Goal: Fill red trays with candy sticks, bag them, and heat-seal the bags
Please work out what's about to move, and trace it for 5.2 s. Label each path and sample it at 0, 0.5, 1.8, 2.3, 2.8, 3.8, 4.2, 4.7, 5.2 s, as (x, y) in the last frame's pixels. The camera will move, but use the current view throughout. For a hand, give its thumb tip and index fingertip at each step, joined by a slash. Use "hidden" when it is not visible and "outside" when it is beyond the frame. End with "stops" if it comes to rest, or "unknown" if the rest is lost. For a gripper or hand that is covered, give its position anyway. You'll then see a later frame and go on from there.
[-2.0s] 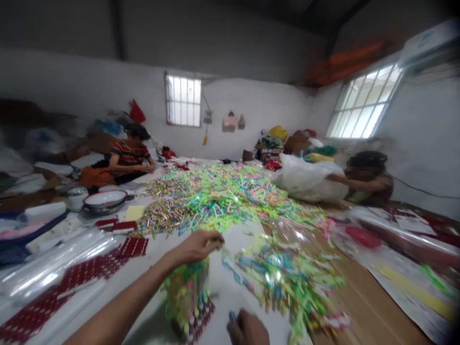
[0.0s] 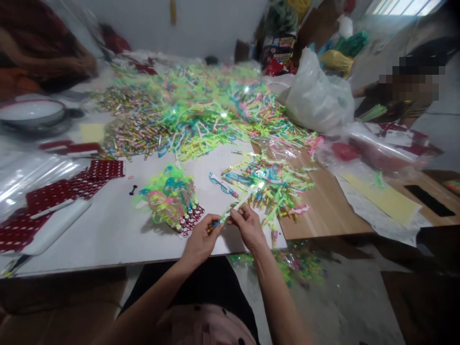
red tray filled with candy sticks: (175, 202) (175, 202) (170, 216) (174, 217) (178, 213) (169, 218) (177, 217) stops
pale green candy stick: (231, 210) (219, 198) hidden hidden hidden hidden hidden hidden hidden
blue candy stick: (224, 186) (224, 186) (216, 195) hidden hidden hidden hidden hidden hidden
yellow candy stick: hidden hidden hidden (226, 178) (208, 181) (194, 205) hidden hidden hidden
blue candy stick: hidden hidden hidden (236, 180) (236, 180) (236, 180) (226, 178) (213, 191) (215, 186)
left hand: (222, 223)/(223, 221) (195, 176)/(195, 156) (186, 177)/(190, 173) (190, 179)/(191, 172) (189, 175)/(190, 173) (197, 182)/(196, 173) (192, 184)/(194, 181) stops
right hand: (231, 212)/(232, 211) (209, 208)/(210, 210) (203, 205)/(201, 206) (218, 191)/(213, 188) (214, 201)/(211, 201) (199, 214)/(197, 213) (227, 184)/(225, 181) (226, 186)/(220, 184) (209, 202)/(211, 202)

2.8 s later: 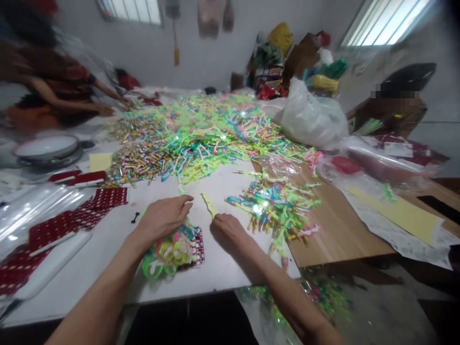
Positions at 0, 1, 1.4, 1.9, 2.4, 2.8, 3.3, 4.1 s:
red tray filled with candy sticks: (178, 248) (170, 254) (178, 253) (176, 253) (176, 255) (174, 256) (171, 254) (175, 260)
yellow candy stick: (209, 206) (196, 234) hidden hidden hidden hidden hidden hidden
blue candy stick: (240, 204) (240, 204) (228, 202) (216, 217) (217, 212) (218, 238) hidden hidden
yellow candy stick: hidden hidden hidden hidden (216, 220) (216, 220) (217, 217) (201, 252)
left hand: (190, 205)/(191, 201) (198, 212)/(197, 201) (194, 215)/(195, 209) (195, 215)/(195, 208) (193, 214)/(195, 207) (198, 214)/(197, 207) (201, 218)/(196, 208) (207, 221)/(199, 208)
right hand: (217, 227)/(214, 228) (202, 244)/(199, 242) (229, 208)/(227, 205) (228, 210)/(222, 209) (212, 231)/(214, 230) (202, 247)/(201, 249) (217, 225)/(220, 218) (205, 255)/(202, 254)

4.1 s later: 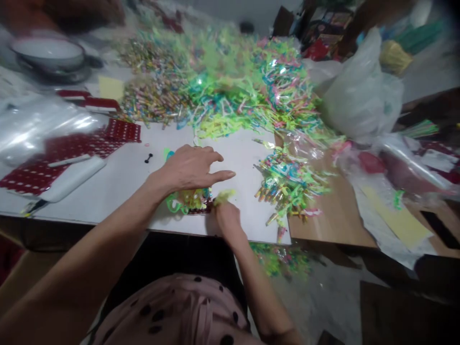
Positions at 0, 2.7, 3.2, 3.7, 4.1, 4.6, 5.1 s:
red tray filled with candy sticks: (191, 199) hidden hidden hidden (214, 192) stops
clear plastic bag: hidden (11, 126) (15, 118) outside (146, 3) (213, 117) (211, 119)
left hand: (229, 172)/(218, 160) (61, 120)/(52, 118) (11, 85)/(8, 92) outside outside (189, 63)/(186, 64) (176, 72)/(174, 69)

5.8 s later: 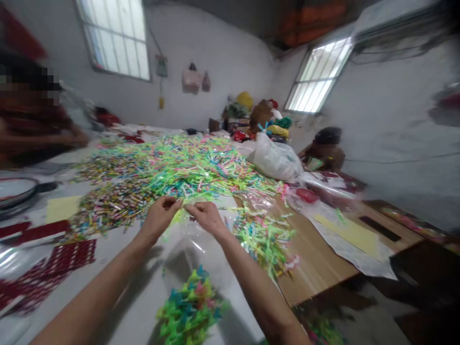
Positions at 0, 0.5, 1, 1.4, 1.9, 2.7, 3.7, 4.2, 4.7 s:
red tray filled with candy sticks: (191, 309) (191, 309) (191, 309) (191, 309) (191, 309) (198, 341) outside outside (194, 281)
clear plastic bag: (193, 244) (182, 239) (180, 247) (189, 236) (193, 239) (190, 261) (183, 279) (178, 294) (191, 303)
left hand: (186, 201)/(181, 204) (168, 214)/(160, 221) (166, 228)/(175, 228) (181, 249)/(186, 241) (177, 221)/(181, 220) (172, 300)/(179, 295) outside unknown
right hand: (186, 206)/(192, 221) (181, 214)/(194, 216) (188, 236)/(180, 232) (188, 248)/(184, 248) (217, 233)/(212, 228) (208, 303)/(203, 296) (218, 334)/(209, 325) outside (233, 300)/(236, 285)

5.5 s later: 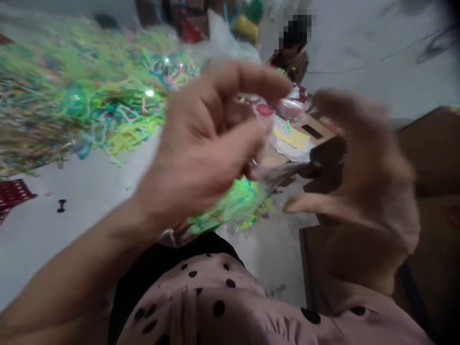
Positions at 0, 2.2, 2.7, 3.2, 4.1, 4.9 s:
red perforated tray: (13, 193) outside (70, 186) (153, 201) (158, 199) (158, 200)
yellow-green candy stick: hidden hidden (164, 166) (162, 173) (179, 192) (179, 190)
left hand: (267, 129)/(301, 97) (14, 202)/outside (64, 178)/(67, 186) (143, 205)/(142, 202) (157, 217)/(158, 216) (161, 215)/(160, 215)
right hand: (280, 199)/(310, 104) (182, 125)/(182, 129) (168, 169)/(166, 176) (182, 176)/(181, 175) (169, 199)/(165, 200) (168, 195)/(169, 196)

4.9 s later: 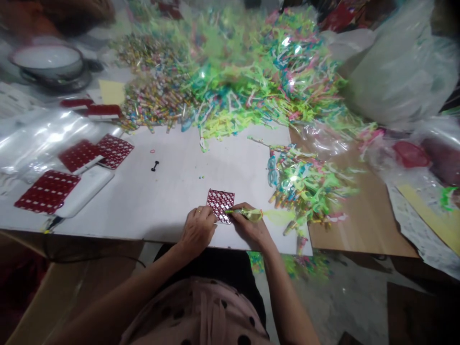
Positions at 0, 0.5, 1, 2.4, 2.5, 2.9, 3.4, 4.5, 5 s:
red perforated tray: (220, 206) (220, 208) (217, 207) hidden hidden (220, 214) (218, 213) (223, 201) (226, 197)
yellow-green candy stick: (246, 213) (247, 215) (239, 198) hidden hidden (206, 184) (207, 186) (195, 179) hidden
blue candy stick: (272, 170) (272, 170) (272, 170) (245, 155) (236, 178) (249, 173) (250, 207) (205, 186) hidden
light green candy stick: (262, 143) (262, 143) (262, 143) (262, 143) (262, 143) (262, 143) (262, 143) (249, 141) (230, 164)
left hand: (215, 224)/(215, 223) (212, 233)/(217, 230) (213, 204)/(214, 191) unknown
right hand: (234, 212)/(232, 211) (235, 212)/(232, 212) (222, 201)/(213, 196) (254, 176)/(251, 173) (251, 193)/(248, 191) (246, 197)/(247, 199) (227, 204)/(225, 204) (266, 140)/(261, 140) (245, 177)/(247, 177)

